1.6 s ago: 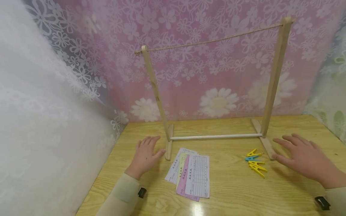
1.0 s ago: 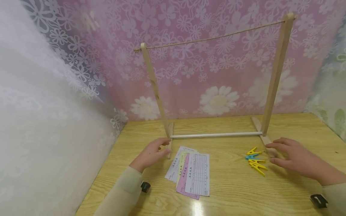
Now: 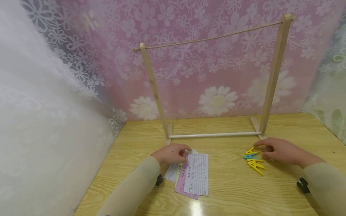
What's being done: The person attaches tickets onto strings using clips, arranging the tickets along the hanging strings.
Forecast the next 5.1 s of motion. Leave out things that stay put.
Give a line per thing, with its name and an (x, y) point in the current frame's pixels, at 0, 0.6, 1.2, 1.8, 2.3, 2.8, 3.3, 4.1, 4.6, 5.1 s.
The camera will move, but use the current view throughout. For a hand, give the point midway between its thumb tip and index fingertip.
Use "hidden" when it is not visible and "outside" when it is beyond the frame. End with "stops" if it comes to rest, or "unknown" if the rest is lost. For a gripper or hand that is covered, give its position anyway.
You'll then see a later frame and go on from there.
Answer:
pink paper ticket: (182, 177) (182, 177) (182, 177) (181, 179) (187, 176) (187, 169) (187, 165) (187, 151) (184, 146) (178, 136)
white paper ticket: (197, 174) (197, 174) (196, 174) (196, 177) (202, 170) (204, 175) stops
yellow clothespin: (252, 151) (252, 151) (252, 151) (253, 150) (254, 149) (254, 149) (253, 149) (255, 143) (252, 137) (237, 132)
left hand: (193, 156) (195, 157) (194, 158) (192, 160) (193, 157) (192, 152) (191, 148) (185, 137) (180, 134) (173, 127)
right hand: (259, 150) (257, 150) (257, 151) (259, 149) (259, 148) (260, 148) (260, 148) (262, 142) (259, 136) (244, 131)

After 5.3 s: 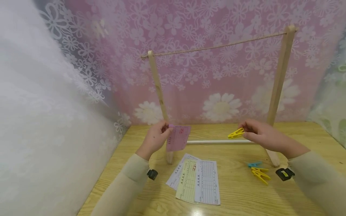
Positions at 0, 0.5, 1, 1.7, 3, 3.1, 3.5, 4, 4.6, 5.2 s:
pink paper ticket: (178, 137) (179, 129) (176, 121) (173, 115) (171, 86) (171, 85) (172, 81) stops
yellow clothespin: (236, 133) (225, 112) (222, 96) (215, 84) (184, 45) (182, 44) (176, 49) (171, 52) stops
left hand: (175, 129) (172, 119) (168, 112) (165, 104) (162, 76) (163, 74) (163, 68) (160, 66) (162, 65) (163, 65)
right hand: (242, 132) (233, 112) (230, 95) (222, 81) (192, 40) (190, 38) (181, 42) (175, 45) (174, 47) (173, 43)

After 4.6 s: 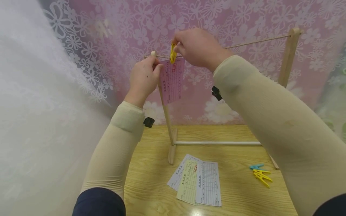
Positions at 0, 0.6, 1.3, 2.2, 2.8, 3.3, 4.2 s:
left hand: (165, 66) (166, 65) (165, 72) (170, 86) (172, 98) (173, 109) (185, 132)
right hand: (177, 48) (176, 44) (187, 52) (224, 82) (237, 95) (250, 111) (260, 133)

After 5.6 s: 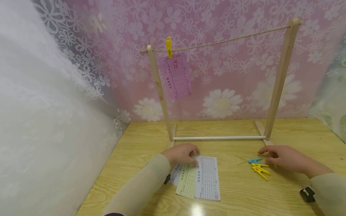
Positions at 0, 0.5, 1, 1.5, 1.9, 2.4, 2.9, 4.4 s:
white paper ticket: (208, 178) (208, 178) (207, 178) (207, 178) (203, 178) (204, 171) (205, 165) (205, 157)
blue clothespin: (255, 161) (255, 161) (255, 161) (255, 161) (256, 161) (256, 161) (259, 158) (257, 143)
left hand: (203, 158) (202, 160) (202, 160) (202, 162) (202, 160) (203, 153) (205, 147) (201, 139)
right hand: (263, 157) (262, 160) (261, 162) (261, 163) (261, 161) (262, 162) (265, 157) (260, 139)

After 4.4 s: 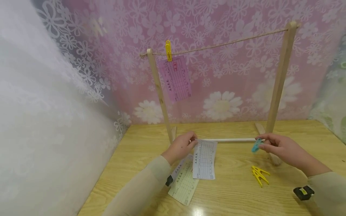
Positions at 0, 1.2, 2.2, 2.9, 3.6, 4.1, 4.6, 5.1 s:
white paper ticket: (205, 159) (200, 144) (198, 124) (197, 103) (197, 91) (199, 81) (199, 76) (200, 76)
blue clothespin: (257, 145) (253, 122) (238, 99) (229, 80) (219, 59) (211, 41) (204, 43) (203, 48)
left hand: (201, 141) (196, 130) (193, 110) (190, 90) (188, 75) (190, 65) (190, 60) (191, 60)
right hand: (260, 141) (257, 120) (242, 97) (233, 77) (223, 53) (215, 35) (209, 36) (206, 42)

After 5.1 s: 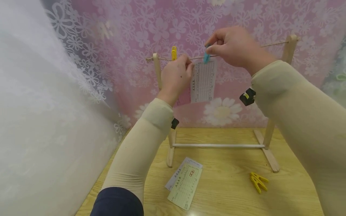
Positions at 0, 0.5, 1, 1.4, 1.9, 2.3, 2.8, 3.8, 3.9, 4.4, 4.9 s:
left hand: (195, 65) (195, 64) (195, 66) (194, 68) (193, 77) (192, 87) (191, 107) (188, 143) (189, 147) (188, 158) (190, 163)
right hand: (211, 49) (208, 51) (206, 50) (211, 49) (226, 62) (241, 80) (257, 104) (267, 145) (267, 149) (267, 162) (267, 175)

